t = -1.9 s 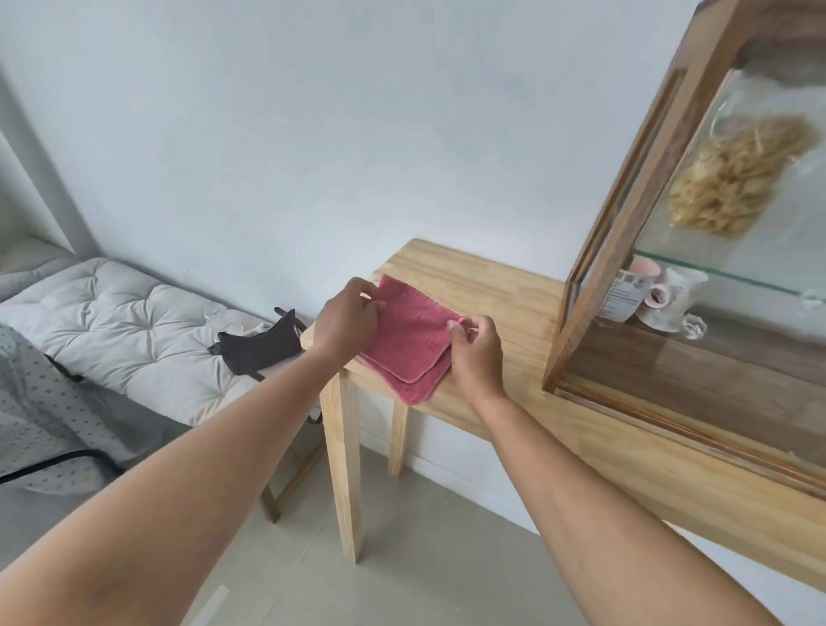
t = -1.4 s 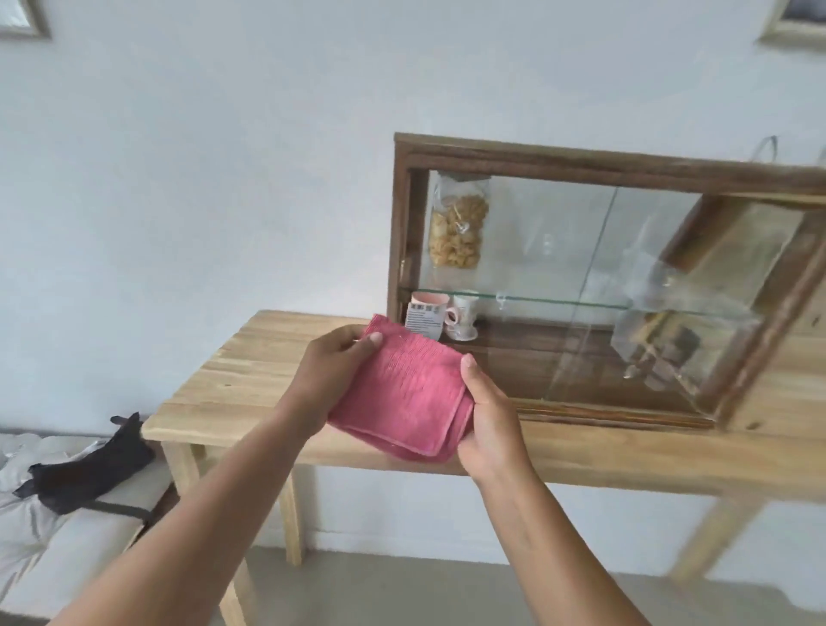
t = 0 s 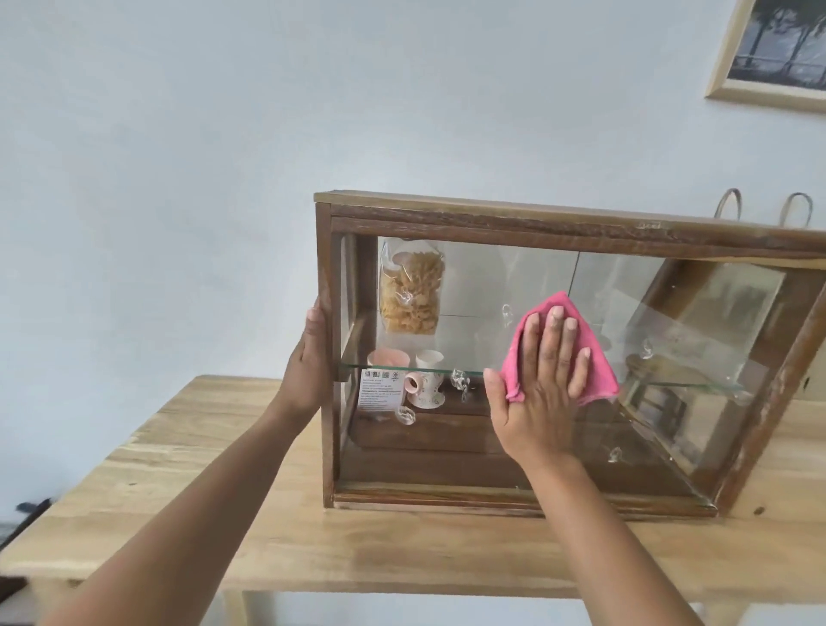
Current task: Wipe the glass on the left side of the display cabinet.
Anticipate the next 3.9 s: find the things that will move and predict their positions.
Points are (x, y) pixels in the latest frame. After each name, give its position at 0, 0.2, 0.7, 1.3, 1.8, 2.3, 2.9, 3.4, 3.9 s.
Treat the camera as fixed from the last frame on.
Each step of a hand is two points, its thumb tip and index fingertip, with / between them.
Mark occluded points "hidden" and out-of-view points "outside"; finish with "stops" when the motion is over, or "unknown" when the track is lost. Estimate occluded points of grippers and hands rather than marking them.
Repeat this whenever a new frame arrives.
pink cloth: (558, 351) (556, 317) (432, 288) (385, 439) (402, 492) (461, 489) (527, 320) (471, 440) (436, 468)
left hand: (313, 307)/(334, 294) (310, 311)/(346, 294) (315, 308)/(349, 291) (313, 315)/(340, 305) (339, 321)/(347, 324) (340, 322)/(341, 323) (337, 321)/(342, 311) stops
right hand: (492, 363)/(538, 317) (483, 322)/(543, 279) (375, 313)/(396, 254) (362, 465)/(342, 421) (387, 513)/(357, 500) (499, 450)/(463, 431) (497, 345)/(495, 308) (465, 453)/(438, 442) (457, 479)/(418, 459)

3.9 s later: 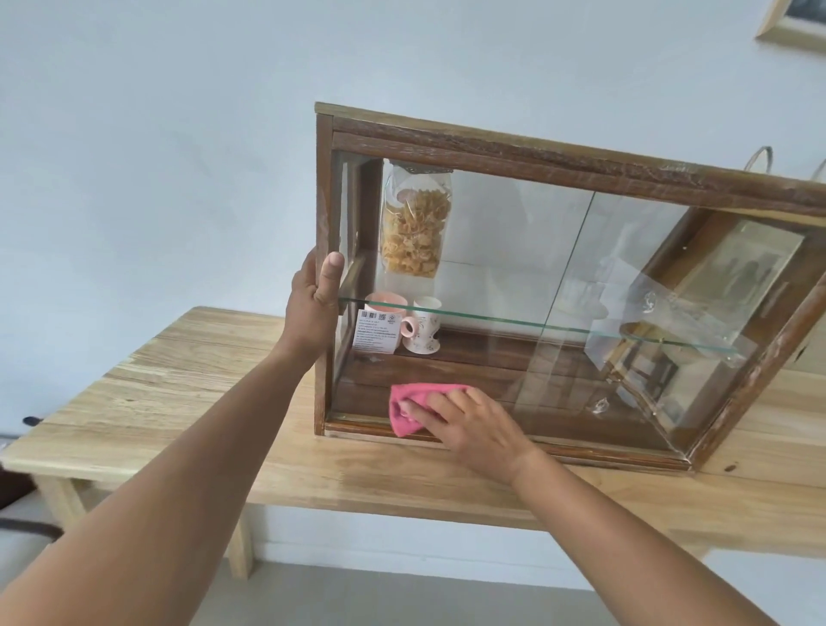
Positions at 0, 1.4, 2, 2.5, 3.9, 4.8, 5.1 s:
pink cloth: (426, 407) (496, 311) (361, 188) (343, 391) (486, 389) (474, 412) (520, 221)
left hand: (335, 250)/(344, 244) (320, 251)/(338, 235) (322, 242)/(354, 229) (336, 257)/(349, 257) (348, 273)/(343, 267) (350, 275)/(340, 266) (343, 277)/(347, 272)
right hand: (445, 418)/(409, 396) (511, 335)/(500, 293) (380, 210)/(364, 164) (362, 412)/(337, 386) (500, 403)/(485, 381) (490, 418)/(475, 405) (520, 236)/(538, 193)

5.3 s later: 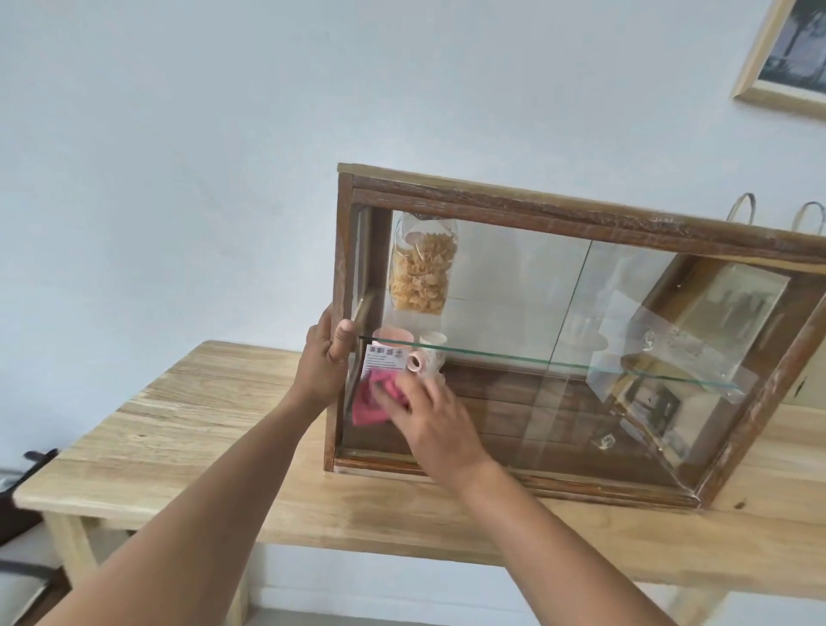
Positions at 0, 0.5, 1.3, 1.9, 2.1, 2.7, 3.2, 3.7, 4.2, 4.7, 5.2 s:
pink cloth: (381, 395) (415, 275) (350, 459) (483, 478) (514, 426) (472, 465) (463, 259) (371, 378) (506, 259) (492, 347) (373, 235)
left hand: (352, 311)/(357, 327) (343, 309)/(358, 325) (342, 314)/(353, 332) (342, 311)/(350, 336) (340, 311)/(353, 330) (340, 312)/(349, 337) (342, 316)/(351, 340) (340, 313)/(355, 340) (339, 316)/(350, 337) (340, 316)/(351, 337) (340, 311)/(353, 308)
right hand: (409, 409)/(379, 378) (434, 291)/(427, 255) (369, 465)/(352, 450) (510, 507)/(489, 474) (537, 454)/(510, 415) (490, 481)/(464, 458) (469, 286)/(478, 243) (394, 386)/(366, 361) (521, 278)/(507, 235) (502, 363)/(488, 324) (402, 258)/(377, 215)

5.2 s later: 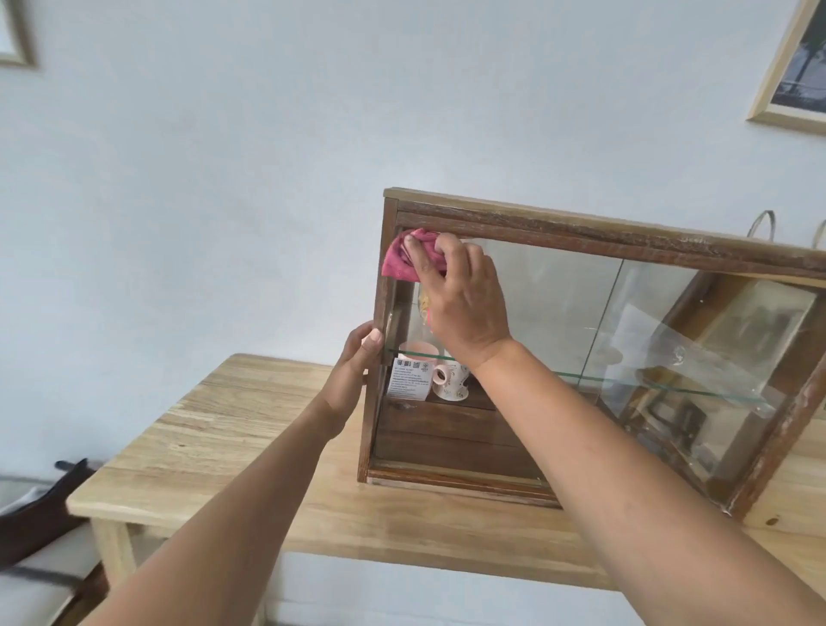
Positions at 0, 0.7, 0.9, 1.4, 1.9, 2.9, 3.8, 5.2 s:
pink cloth: (413, 256) (383, 469) (388, 475) (528, 491) (593, 300) (402, 475) (460, 410) (392, 430)
left hand: (380, 327)/(389, 324) (387, 345)/(388, 341) (385, 351)/(378, 345) (386, 349)/(376, 348) (383, 349)/(377, 352) (384, 348)/(379, 354) (385, 351)/(380, 350) (378, 355)/(383, 360)
right hand: (440, 276)/(418, 237) (407, 481)/(383, 460) (410, 488)/(393, 474) (548, 509)/(528, 480) (624, 326)/(601, 289) (419, 489)/(405, 463) (474, 417)/(452, 393) (412, 445)/(384, 416)

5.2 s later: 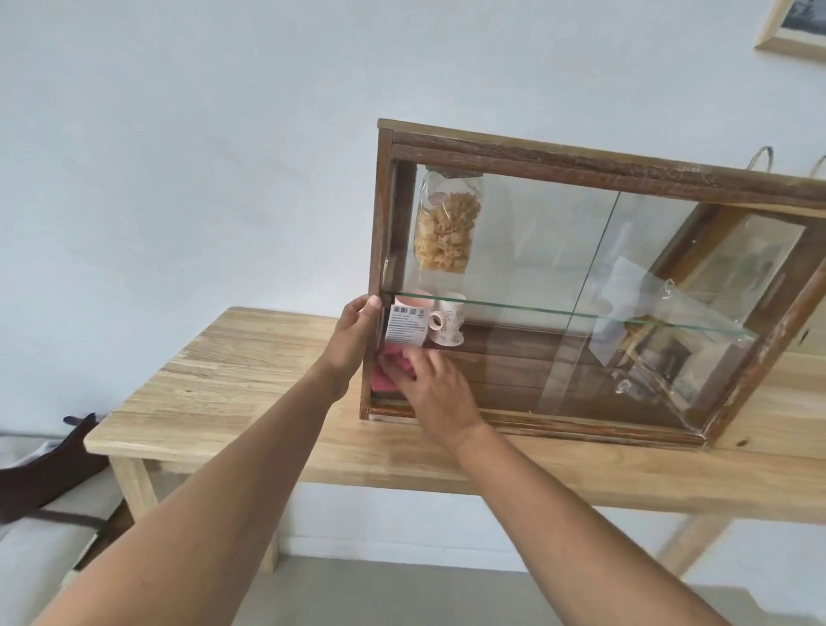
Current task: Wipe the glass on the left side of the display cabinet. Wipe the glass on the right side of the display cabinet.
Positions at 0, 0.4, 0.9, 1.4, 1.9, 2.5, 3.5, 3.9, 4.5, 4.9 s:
pink cloth: (392, 368) (442, 414) (593, 299) (567, 351) (671, 228) (763, 284) (634, 428) (692, 281) (683, 258) (607, 384)
left hand: (377, 296)/(382, 302) (379, 305)/(370, 299) (465, 269)/(458, 223) (555, 270)/(578, 215) (592, 300)/(609, 221) (586, 320)/(589, 255) (570, 354)/(568, 292) (572, 355)/(570, 294) (555, 348)/(572, 293) (539, 340)/(551, 277)
right hand: (412, 381)/(385, 355) (466, 439)/(435, 410) (609, 329)/(592, 289) (578, 367)/(563, 339) (697, 251)/(681, 212) (762, 318)/(773, 267) (646, 434)/(624, 418) (683, 298)/(709, 256) (680, 286)/(708, 234) (620, 393)/(603, 371)

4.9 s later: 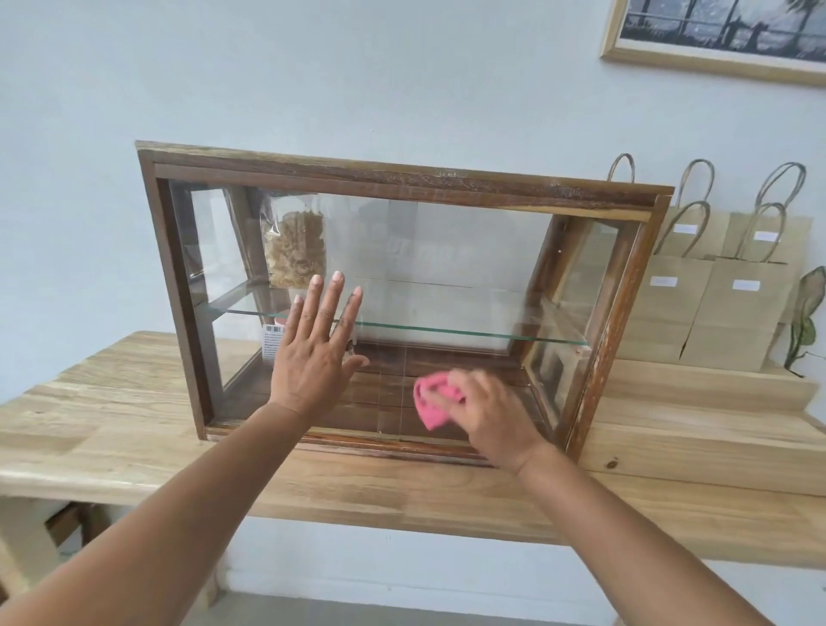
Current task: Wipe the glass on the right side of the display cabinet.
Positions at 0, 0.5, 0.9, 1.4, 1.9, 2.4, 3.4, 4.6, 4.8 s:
pink cloth: (436, 399) (387, 444) (395, 349) (476, 454) (591, 263) (518, 452) (510, 313) (576, 283) (463, 245)
left hand: (362, 354)/(351, 288) (349, 353)/(351, 290) (347, 355)/(351, 290) (402, 348)/(378, 285) (411, 346)/(382, 284) (412, 344)/(382, 285) (390, 341)/(378, 287) (357, 343)/(375, 287) (362, 344)/(375, 286)
right hand: (454, 408)/(427, 384) (412, 454)/(378, 435) (411, 361)/(391, 329) (498, 479)/(475, 450) (615, 273)/(598, 245) (524, 468)/(511, 450) (485, 320)/(498, 313) (580, 294)/(590, 260) (464, 263)/(468, 222)

